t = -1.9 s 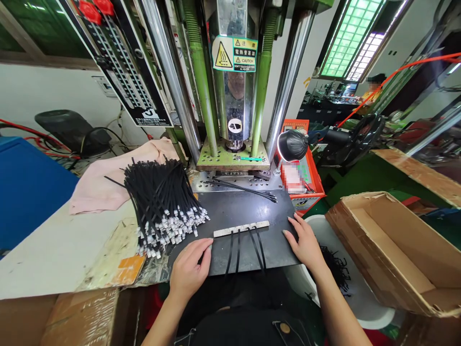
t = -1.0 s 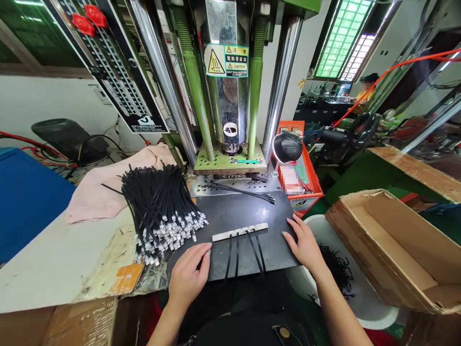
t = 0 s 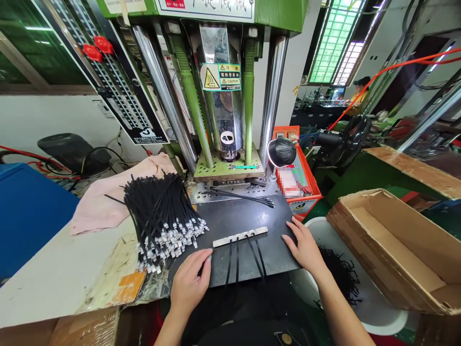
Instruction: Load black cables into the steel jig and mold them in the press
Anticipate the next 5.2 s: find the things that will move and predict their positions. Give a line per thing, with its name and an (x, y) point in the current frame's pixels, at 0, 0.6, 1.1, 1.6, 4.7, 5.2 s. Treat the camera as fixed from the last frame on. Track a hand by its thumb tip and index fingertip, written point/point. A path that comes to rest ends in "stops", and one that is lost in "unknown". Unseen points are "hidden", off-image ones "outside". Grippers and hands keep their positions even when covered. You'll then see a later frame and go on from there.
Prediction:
right hand: (285, 236)/(287, 223) (284, 232)/(283, 224) (245, 161)/(241, 154) (247, 183)/(243, 181) (297, 263)/(286, 234) (272, 243)/(269, 224)

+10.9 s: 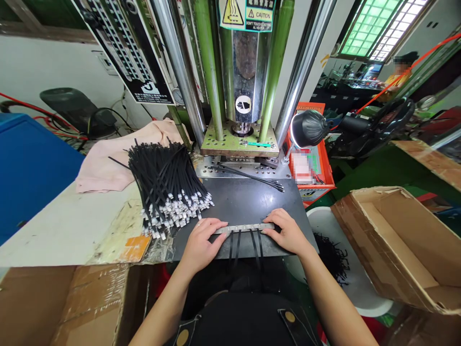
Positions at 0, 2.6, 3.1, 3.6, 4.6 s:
steel jig bar: (245, 228) (243, 227) (243, 227) (246, 227) (241, 154)
steel jig bar: hidden hidden (249, 181) (264, 204) (264, 204)
set of four black cables: (246, 249) (245, 244) (245, 244) (245, 247) (239, 183)
right hand: (264, 230)/(264, 225) (254, 139)/(252, 133) (259, 180)/(258, 183) (283, 228)/(279, 216) (255, 147)/(251, 145)

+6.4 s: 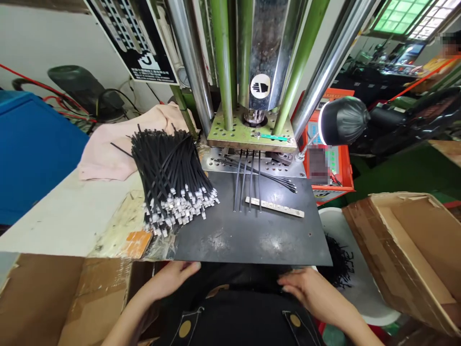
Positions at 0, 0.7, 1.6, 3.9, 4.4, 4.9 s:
steel jig bar: (274, 207) (251, 245) (230, 261) stops
pair of black cables: hidden hidden hidden hidden (221, 299) (239, 303)
left hand: (200, 265)/(200, 267) (232, 251)/(236, 239) (192, 242)/(198, 235) unknown
right hand: (287, 269)/(280, 268) (272, 250)/(264, 242) (212, 202)/(205, 198) (260, 251)/(256, 255) (269, 251)/(262, 252) (272, 250)/(262, 248)

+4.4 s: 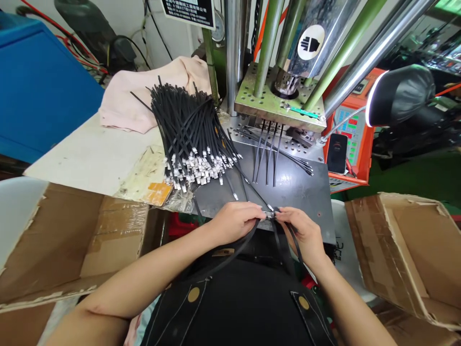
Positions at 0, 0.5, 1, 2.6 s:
pair of black cables: (236, 250) (252, 256) (250, 233) (252, 233)
left hand: (258, 216)/(265, 219) (257, 216)/(264, 220) (251, 214)/(256, 215) (255, 203)/(258, 206)
right hand: (283, 220)/(277, 220) (286, 220)/(276, 217) (291, 211)/(284, 211) (263, 196)/(258, 198)

